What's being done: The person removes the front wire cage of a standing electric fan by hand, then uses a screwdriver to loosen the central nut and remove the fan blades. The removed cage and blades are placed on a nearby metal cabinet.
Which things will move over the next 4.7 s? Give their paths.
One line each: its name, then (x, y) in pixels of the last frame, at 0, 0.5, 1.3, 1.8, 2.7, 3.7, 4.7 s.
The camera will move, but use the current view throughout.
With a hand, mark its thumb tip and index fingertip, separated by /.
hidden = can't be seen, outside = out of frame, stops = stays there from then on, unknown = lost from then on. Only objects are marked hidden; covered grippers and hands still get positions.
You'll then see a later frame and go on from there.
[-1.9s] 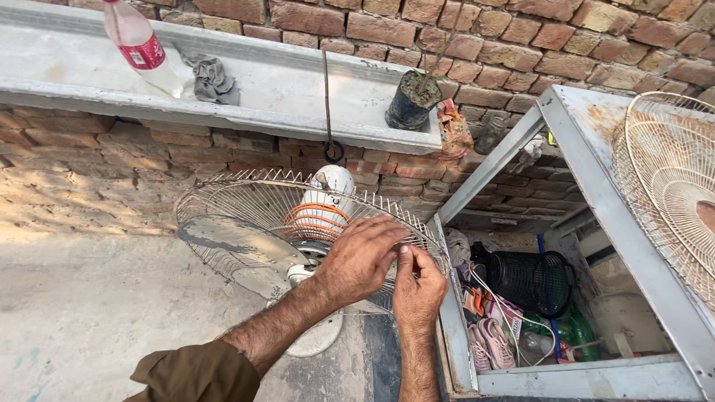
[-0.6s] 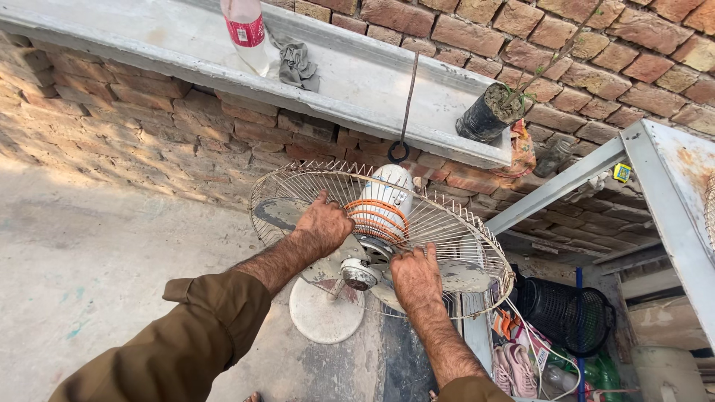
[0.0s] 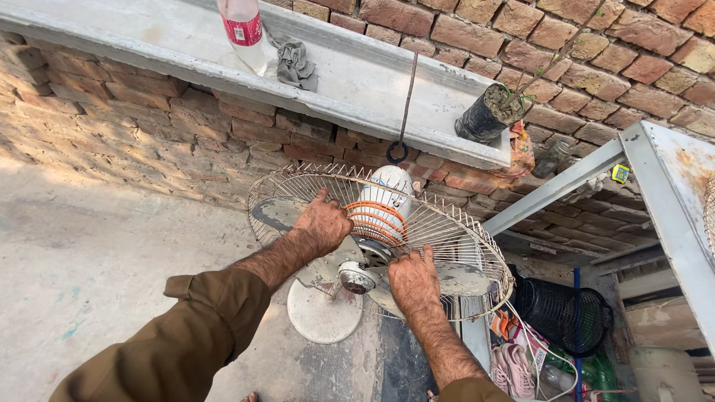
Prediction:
left hand: (335, 237)/(331, 230) (336, 237)/(331, 233) (336, 235)/(333, 228) (338, 232)/(332, 230) (339, 237)/(334, 232) (333, 242)/(328, 237) (347, 275)/(350, 269)
right hand: (403, 276)/(402, 273) (401, 278)/(401, 273) (400, 279)/(403, 274) (401, 275)/(403, 273) (401, 281)/(403, 277) (398, 280)/(401, 274) (376, 299)/(377, 283)

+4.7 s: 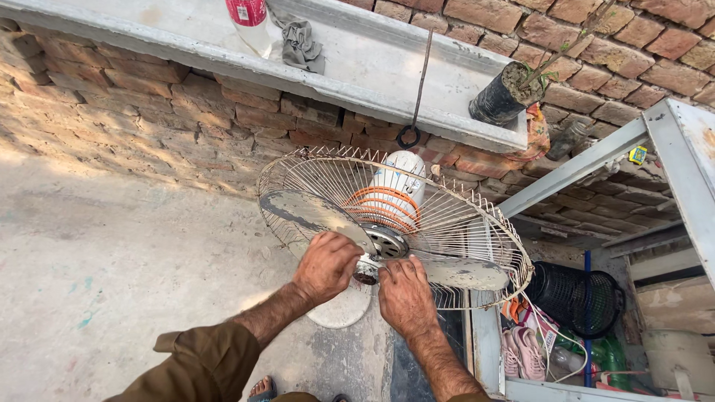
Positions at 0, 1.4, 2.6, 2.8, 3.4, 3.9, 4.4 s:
four-blade metal fan propeller: (368, 269) (365, 271) (361, 277) (372, 278) (434, 306) (511, 343) (626, 378)
left hand: (355, 260)/(358, 254) (330, 232)/(307, 240) (328, 239)/(311, 240) (339, 244)/(327, 240) (389, 259)/(392, 257) (460, 273)/(461, 270) (553, 325)/(547, 310)
right hand: (385, 283)/(385, 268) (391, 272)/(398, 275) (389, 280)/(395, 283) (401, 283)/(408, 284) (470, 310)/(476, 319) (564, 352)/(561, 356) outside

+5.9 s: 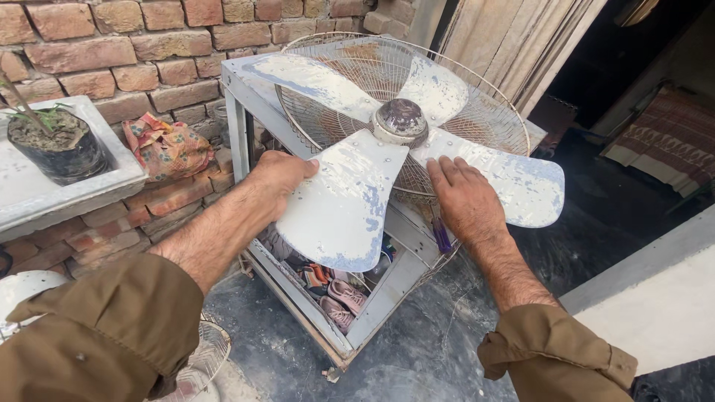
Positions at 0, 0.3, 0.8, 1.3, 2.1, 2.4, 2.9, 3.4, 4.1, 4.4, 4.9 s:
white pedestal fan with rear wire cage: (45, 324) (45, 324) (45, 324) (45, 324) (45, 324) (45, 324) (45, 324) (45, 324) (45, 324) (45, 324) outside
left hand: (317, 162)/(314, 172) (327, 147)/(319, 149) (321, 148)/(315, 144) (315, 139)/(311, 128) (292, 165)/(293, 164) (288, 185)/(287, 180) (273, 235)/(264, 220) (169, 338)/(161, 304) outside outside outside
right hand: (447, 189)/(432, 160) (445, 180)/(428, 158) (431, 182)/(423, 163) (429, 174)/(427, 161) (420, 188)/(425, 169) (405, 205)/(413, 181) (343, 242)/(349, 214) (216, 310)/(217, 273) (69, 365)/(74, 316) (75, 355)/(75, 317) (73, 379)/(70, 342)

